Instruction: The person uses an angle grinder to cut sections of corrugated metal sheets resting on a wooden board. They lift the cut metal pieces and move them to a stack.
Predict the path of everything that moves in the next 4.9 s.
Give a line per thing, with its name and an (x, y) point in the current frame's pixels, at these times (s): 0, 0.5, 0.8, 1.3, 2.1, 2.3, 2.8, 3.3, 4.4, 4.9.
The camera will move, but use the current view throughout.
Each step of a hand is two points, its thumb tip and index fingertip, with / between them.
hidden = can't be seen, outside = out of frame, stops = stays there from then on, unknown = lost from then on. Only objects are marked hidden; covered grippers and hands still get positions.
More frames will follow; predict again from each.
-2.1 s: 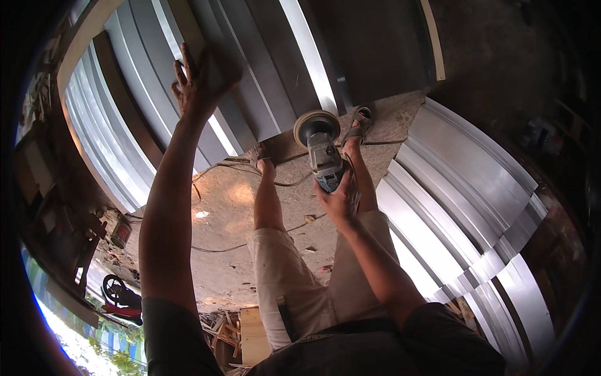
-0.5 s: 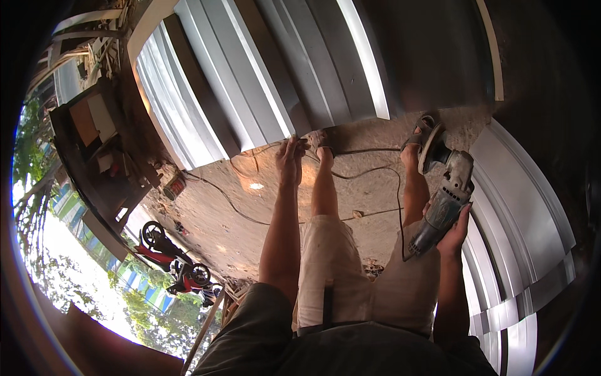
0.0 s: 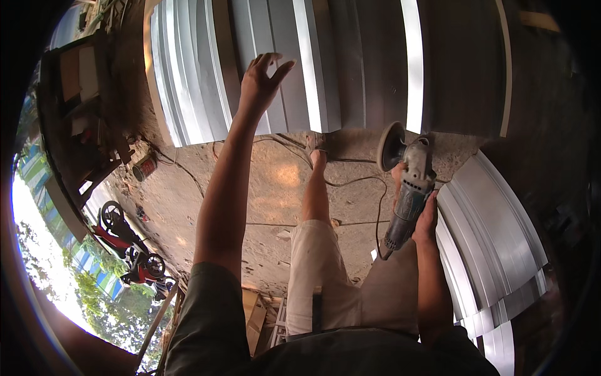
angle grinder: (411, 191) (350, 168) (349, 176) (350, 174) (365, 179) (361, 178) (279, 163) (281, 168) (419, 225) (445, 161)
left hand: (295, 66)/(281, 57) (336, 71)/(330, 26) (336, 72)/(329, 26) (334, 71)/(327, 26) (244, 105)/(226, 77) (251, 138)/(234, 113) (237, 187)/(215, 176) (225, 181)/(205, 172) (427, 252)/(418, 244) (446, 203)/(459, 183)
right hand: (432, 193)/(412, 184) (346, 197)/(365, 166) (344, 202)/(362, 173) (341, 198)/(361, 172) (346, 208)/(366, 183) (342, 208)/(358, 180) (276, 190)/(273, 156) (271, 193)/(267, 158) (446, 227)/(441, 222) (446, 155)/(448, 160)

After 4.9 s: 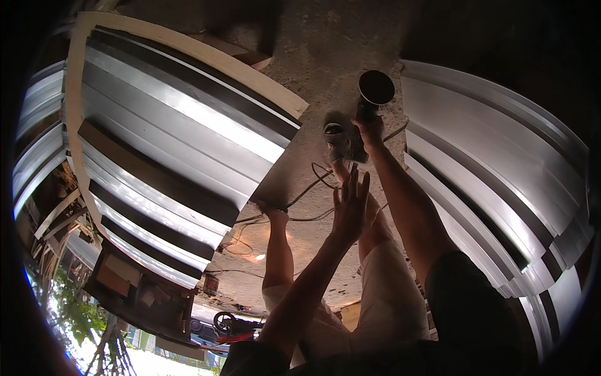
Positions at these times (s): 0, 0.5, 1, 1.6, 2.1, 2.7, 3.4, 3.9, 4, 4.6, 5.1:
angle grinder: (367, 115) hidden hidden hidden hidden (320, 267) (320, 267) (320, 267) (320, 267) hidden hidden
corrugated metal sheet: (160, 160) (160, 160) (160, 160) (163, 202) (138, 229) (117, 339) hidden hidden hidden (49, 286) (151, 225)
left hand: (369, 202)/(359, 173) (323, 245)/(313, 234) (244, 282)/(256, 283) (170, 277)/(171, 282) (158, 295)/(164, 294) outside unknown
right hand: (352, 119)/(361, 118) (348, 79)/(356, 74) (409, 94)/(411, 86) (165, 214)/(159, 201) (162, 270)/(150, 261) unknown

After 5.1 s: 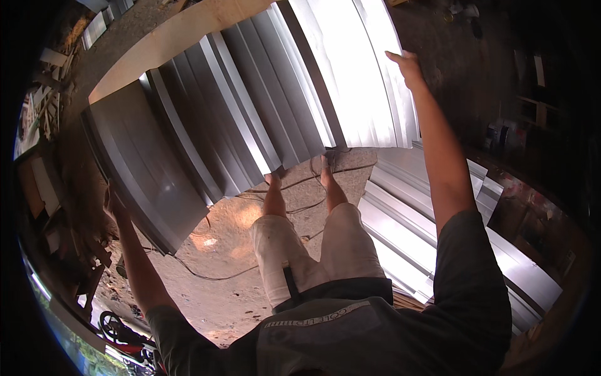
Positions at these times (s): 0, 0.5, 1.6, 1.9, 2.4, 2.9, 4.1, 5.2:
angle grinder: hidden hidden (358, 123) (367, 127) (380, 160) (391, 179) (375, 179) (371, 155)
corrugated metal sheet: (249, 108) (250, 106) (285, 85) stops
left hand: (106, 185)/(109, 182) (124, 169)/(105, 177) (339, 79)/(330, 56) (337, 80)/(329, 58) (332, 80)/(328, 57) (334, 80)/(332, 58) (348, 111)/(359, 95) (349, 115)/(358, 106)
right hand: (384, 51)/(387, 50) (383, 87)/(399, 83) (343, 127)/(355, 131) (356, 127)/(353, 130) (376, 162)/(370, 157) (393, 183)/(384, 174) (384, 183)/(371, 171) (377, 153)/(364, 150)

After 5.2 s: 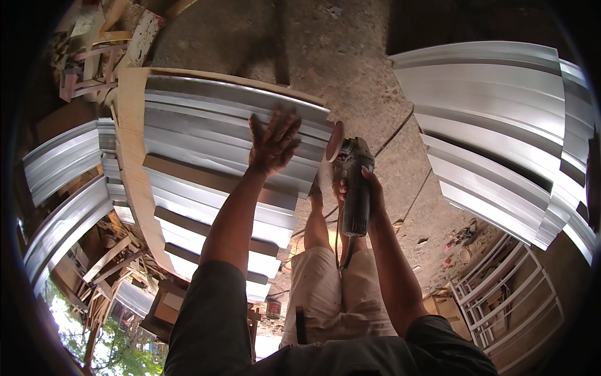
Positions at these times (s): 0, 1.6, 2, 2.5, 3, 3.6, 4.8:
angle grinder: (355, 183) (339, 217) (330, 232) (332, 232) (333, 223) (341, 206) (349, 197)
right hand: (365, 168)/(347, 174) (345, 205)/(331, 213) (335, 220)/(322, 229) (336, 222)/(323, 229) (337, 213)/(324, 222) (344, 193)/(331, 202) (356, 183)/(341, 191)

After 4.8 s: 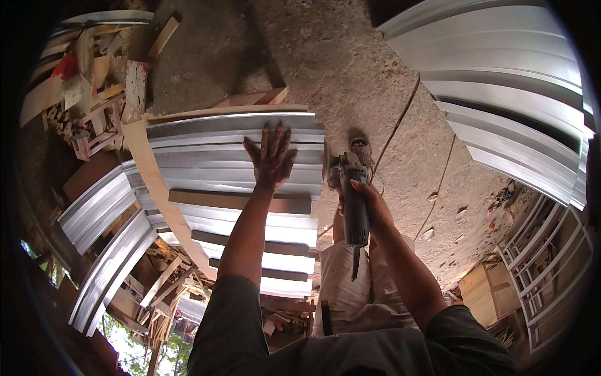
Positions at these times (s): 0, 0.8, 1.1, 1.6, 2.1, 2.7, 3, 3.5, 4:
angle grinder: (353, 196) (354, 177) (351, 196) (343, 230) (365, 242) (347, 256) (341, 255) (337, 255) (335, 260)
right hand: (356, 182)/(346, 190) (352, 162)/(340, 171) (352, 180)/(344, 188) (342, 219)/(335, 226) (371, 230)/(362, 231) (349, 249)/(342, 251) (344, 246)/(336, 245) (339, 246)/(329, 244) (335, 252)/(330, 254)

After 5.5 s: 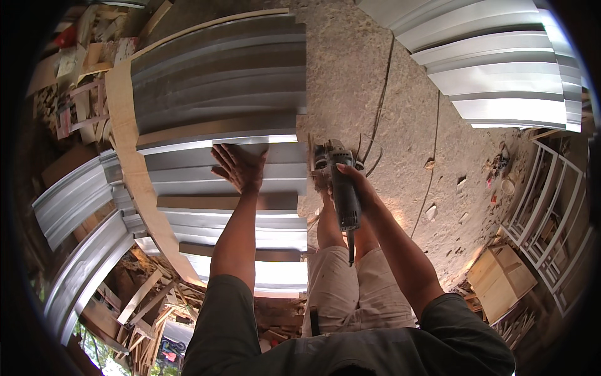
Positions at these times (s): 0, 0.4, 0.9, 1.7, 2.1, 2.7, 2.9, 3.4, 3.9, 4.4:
angle grinder: (342, 184) (358, 168) (362, 172) (338, 220) (356, 223) (354, 250) (345, 253) (336, 248) (332, 250) (328, 260)
right hand: (341, 166)/(330, 177) (349, 154)/(349, 166) (353, 157)/(352, 168) (344, 204)/(329, 211) (360, 210)/(350, 215) (355, 238)/(347, 245) (346, 243)/(338, 248) (336, 238)/(329, 242) (332, 240)/(325, 244) (328, 251)/(321, 254)

